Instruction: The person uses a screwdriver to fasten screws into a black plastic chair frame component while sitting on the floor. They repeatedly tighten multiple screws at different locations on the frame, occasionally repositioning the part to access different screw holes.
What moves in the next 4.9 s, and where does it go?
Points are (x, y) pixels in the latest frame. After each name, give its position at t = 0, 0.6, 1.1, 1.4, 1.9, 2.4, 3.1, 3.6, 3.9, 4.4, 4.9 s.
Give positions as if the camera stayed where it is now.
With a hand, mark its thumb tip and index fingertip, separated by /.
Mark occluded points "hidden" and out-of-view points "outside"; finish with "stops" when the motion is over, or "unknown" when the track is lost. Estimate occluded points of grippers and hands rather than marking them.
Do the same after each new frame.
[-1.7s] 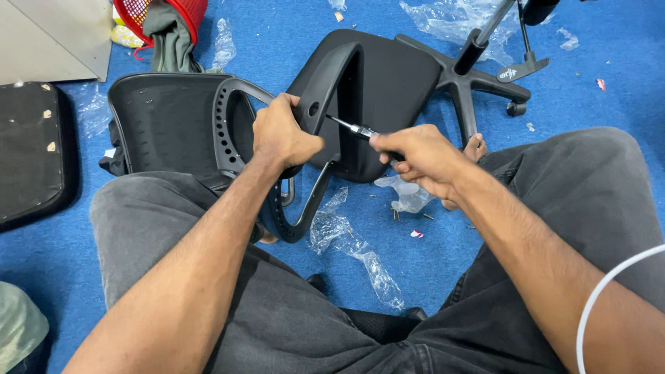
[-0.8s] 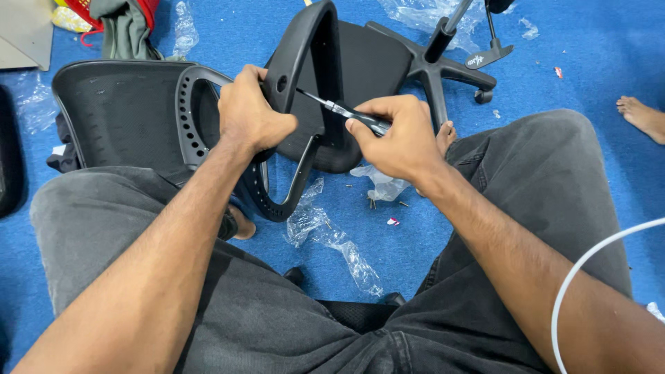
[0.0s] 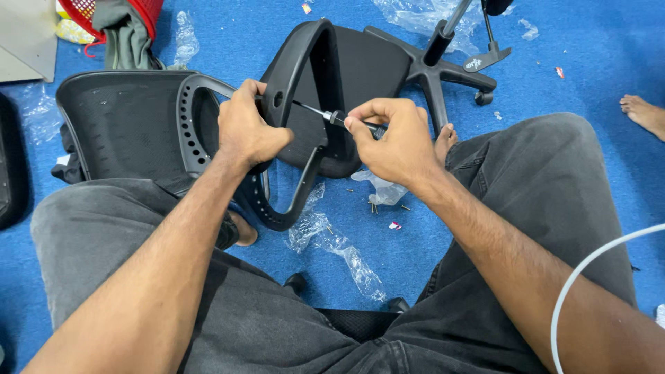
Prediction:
black plastic chair armrest frame: (289, 116) (286, 109) (283, 114) (281, 132) (287, 135) (289, 187) (283, 192) (280, 195) (278, 197) stops
black-handled screwdriver: (339, 118) (328, 115) (332, 117) (327, 130) (332, 140) (334, 167) (330, 169) (333, 177) (333, 173) (336, 168) (337, 167)
left hand: (287, 130)/(269, 100) (278, 124)/(268, 95) (283, 130)/(275, 93) (283, 139)/(276, 109) (294, 140)/(265, 110) (299, 182)/(275, 152) (286, 185)/(273, 179) (286, 158)/(260, 160) (287, 156)/(264, 134) (268, 165)/(255, 150) (277, 165)/(265, 136)
right hand: (348, 124)/(348, 128) (342, 125)/(337, 127) (334, 127)/(338, 122) (337, 129)/(339, 143) (343, 129)/(339, 150) (334, 156)/(346, 181) (330, 165)/(350, 190) (329, 180)/(352, 198) (332, 178)/(348, 183) (342, 173)/(351, 183) (343, 166)/(355, 185)

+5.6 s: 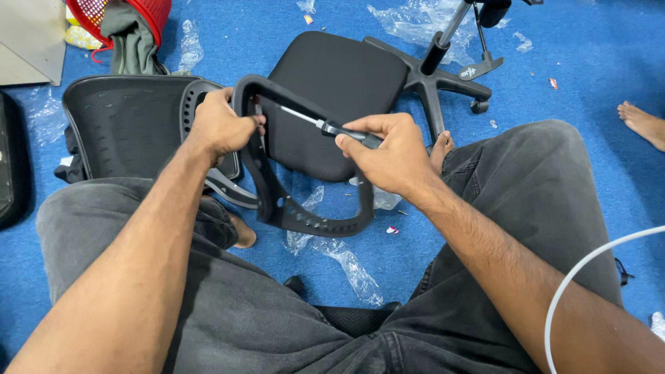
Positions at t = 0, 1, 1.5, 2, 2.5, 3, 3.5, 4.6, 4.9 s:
black plastic chair armrest frame: (291, 161) (307, 173) (305, 176) (288, 185) (285, 204) (290, 191) (287, 192) (278, 200) (280, 201)
black-handled screwdriver: (329, 127) (332, 128) (331, 132) (331, 143) (326, 169) (327, 163) (321, 178) (315, 190) (315, 191)
left hand: (259, 121)/(253, 108) (281, 131)/(275, 109) (284, 134)/(277, 115) (281, 151)/(281, 125) (280, 172)/(283, 150) (279, 165)/(279, 140) (286, 165)/(281, 139) (271, 178)/(276, 162) (275, 174)/(275, 157)
right hand: (342, 143)/(345, 138) (341, 140)/(344, 134) (340, 146)/(340, 133) (338, 157)/(342, 149) (328, 170)/(329, 182) (332, 170)/(339, 173) (316, 180)/(324, 195) (319, 192)/(323, 217) (308, 191)/(318, 204)

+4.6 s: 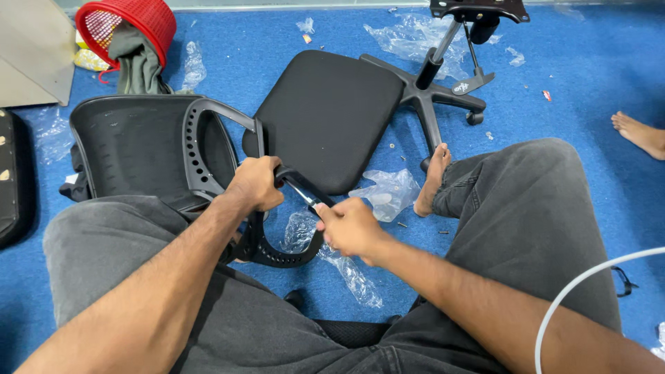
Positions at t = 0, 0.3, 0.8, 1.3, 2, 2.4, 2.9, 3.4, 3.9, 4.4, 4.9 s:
black-handled screwdriver: (315, 206) (314, 206) (318, 206) (320, 190) (316, 195) (321, 206) (314, 196) (316, 191) (313, 194) (315, 197) (311, 188)
left hand: (272, 194)/(276, 178) (275, 191)/(275, 174) (275, 191)/(268, 174) (276, 185)/(259, 169) (286, 185)/(261, 167) (287, 189)/(262, 168) (276, 189)/(265, 173) (277, 188)/(264, 169) (278, 185)/(266, 168) (275, 189)/(264, 173) (272, 185)/(259, 171)
right hand: (318, 207)/(323, 231) (308, 207)/(318, 219) (318, 199)/(316, 215) (324, 199)/(335, 206) (317, 203)/(331, 207) (308, 198)/(320, 215) (319, 195)/(324, 200) (319, 202)/(325, 196) (313, 200)/(316, 206) (317, 190)/(313, 207) (314, 190)/(321, 193)

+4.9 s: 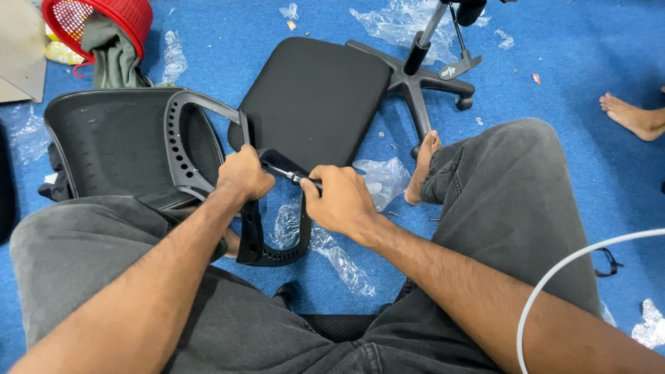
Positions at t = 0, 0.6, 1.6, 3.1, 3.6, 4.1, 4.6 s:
left hand: (261, 177)/(248, 163) (261, 176)/(252, 164) (252, 186)/(245, 176) (259, 182)/(258, 171) (257, 181)/(253, 170) (261, 187)/(252, 173) (264, 184)/(257, 177)
right hand: (303, 182)/(311, 185) (311, 187)/(317, 187) (300, 191)/(306, 210) (306, 189)/(312, 182) (305, 187)/(306, 199) (307, 196)/(315, 210) (315, 191)/(317, 180)

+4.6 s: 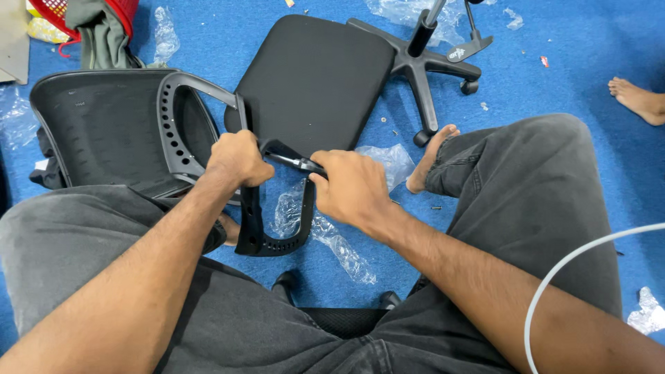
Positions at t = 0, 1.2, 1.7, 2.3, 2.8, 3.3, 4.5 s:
black plastic chair armrest frame: (272, 197) (265, 101) (259, 66) (282, 75) (296, 56) (342, 58) (285, 124)
black-handled screwdriver: (306, 165) (403, 81) (392, 97) (432, 83) (405, 98) (429, 103) (368, 72)
left hand: (260, 169)/(252, 162) (160, 91)/(166, 83) (142, 84)/(145, 70) (148, 83)/(159, 70) (177, 89)/(178, 79) (198, 95)/(219, 93) (228, 96)/(225, 64)
right hand: (315, 177)/(317, 166) (392, 88)/(400, 118) (395, 98)/(391, 116) (406, 82)/(410, 106) (369, 95)/(372, 115) (394, 94)/(402, 96) (370, 87)/(355, 104)

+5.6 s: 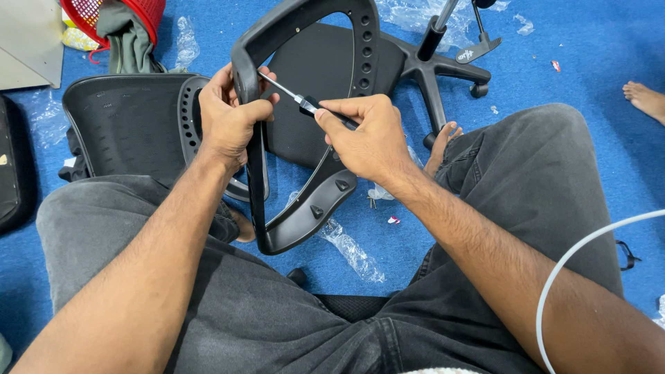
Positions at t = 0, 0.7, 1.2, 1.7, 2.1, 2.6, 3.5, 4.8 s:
black plastic chair armrest frame: (301, 119) (288, 139) (285, 138) (284, 135) (286, 134) (285, 137) (294, 139) (292, 141)
black-handled screwdriver: (310, 106) (323, 125) (322, 131) (316, 131) (324, 124) (320, 126) (308, 133) (315, 130)
left hand: (268, 105)/(259, 64) (287, 124)/(261, 79) (286, 124)/(259, 78) (289, 121)/(262, 75) (288, 120)/(258, 76) (289, 122)/(259, 79) (283, 127)/(268, 87) (285, 128)/(264, 85)
right hand: (321, 115)/(317, 104) (324, 131)/(324, 134) (324, 129)/(324, 142) (323, 129)/(319, 149) (319, 142)/(325, 149) (324, 135)/(329, 139) (312, 128)/(302, 148) (319, 130)/(315, 152)

